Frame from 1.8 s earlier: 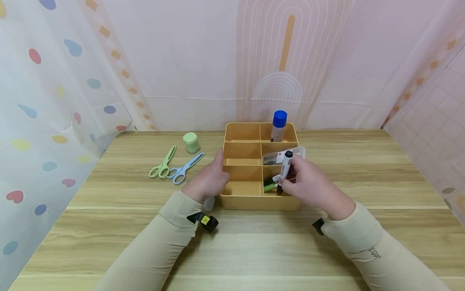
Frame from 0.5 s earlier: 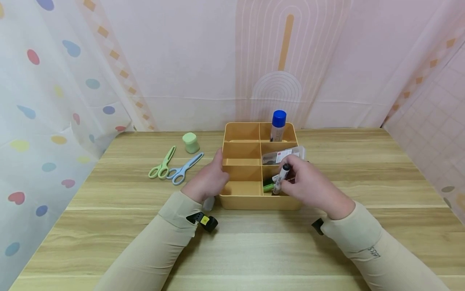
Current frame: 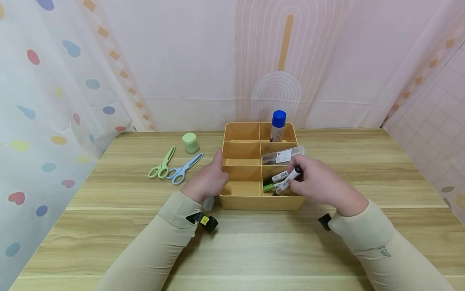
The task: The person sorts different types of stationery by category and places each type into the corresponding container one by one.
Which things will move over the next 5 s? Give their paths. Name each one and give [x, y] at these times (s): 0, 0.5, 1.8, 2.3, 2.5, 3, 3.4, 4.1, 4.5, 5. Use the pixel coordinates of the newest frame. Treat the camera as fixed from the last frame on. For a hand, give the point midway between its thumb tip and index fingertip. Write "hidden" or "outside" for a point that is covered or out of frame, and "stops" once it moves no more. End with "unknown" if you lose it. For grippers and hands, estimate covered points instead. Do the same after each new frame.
right hand: [279, 179] [284, 181] [285, 187] [286, 187] [286, 185] [287, 179] [289, 170] [300, 145] [303, 150] [296, 155]

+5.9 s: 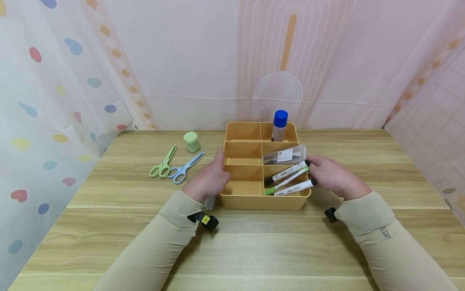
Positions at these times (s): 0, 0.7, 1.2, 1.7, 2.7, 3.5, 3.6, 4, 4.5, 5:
left hand: [215, 159] [217, 158] [213, 150] [192, 157] [181, 173] [184, 180] [184, 181] [185, 186] stops

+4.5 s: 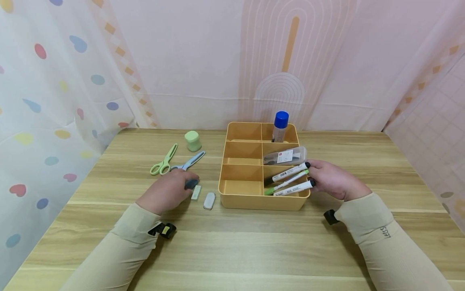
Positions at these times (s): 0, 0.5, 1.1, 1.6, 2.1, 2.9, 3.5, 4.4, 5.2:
dark gray eraser: [190, 184] [190, 184] [189, 183] [190, 179] [194, 175] [204, 174] [215, 172] [232, 170] [243, 176]
left hand: [186, 185] [185, 184] [182, 184] [184, 179] [188, 174] [198, 174] [210, 171] [226, 171] [238, 179]

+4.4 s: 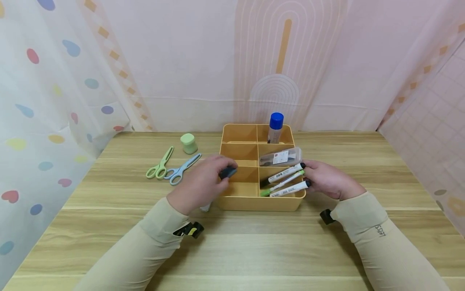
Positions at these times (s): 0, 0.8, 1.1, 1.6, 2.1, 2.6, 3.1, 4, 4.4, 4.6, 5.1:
dark gray eraser: [227, 172] [239, 178] [240, 180] [241, 180] [241, 180] [245, 191] stops
left hand: [222, 173] [234, 181] [234, 181] [234, 182] [234, 182] [234, 183] [232, 178] [201, 173] [195, 177] [193, 180] [190, 184]

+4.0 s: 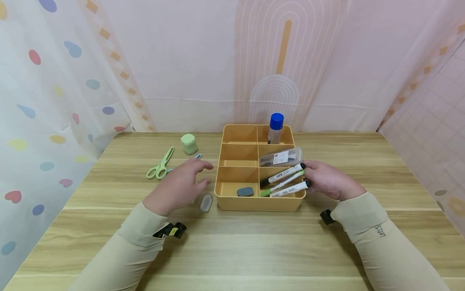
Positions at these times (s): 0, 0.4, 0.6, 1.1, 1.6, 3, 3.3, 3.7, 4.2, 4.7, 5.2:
left hand: [201, 173] [196, 177] [194, 180] [190, 184] [190, 186] [192, 190] [192, 191] [190, 193] stops

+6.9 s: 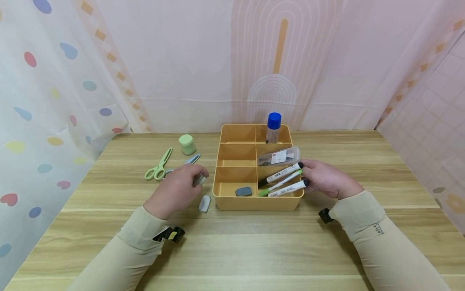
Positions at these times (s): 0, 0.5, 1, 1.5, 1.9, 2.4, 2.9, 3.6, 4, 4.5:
pale green eraser: [199, 180] [201, 180] [204, 179] [208, 176] [214, 173] [222, 172] [232, 174] [241, 180] stops
left hand: [193, 180] [195, 179] [198, 179] [203, 176] [208, 173] [216, 172] [226, 175] [234, 181] stops

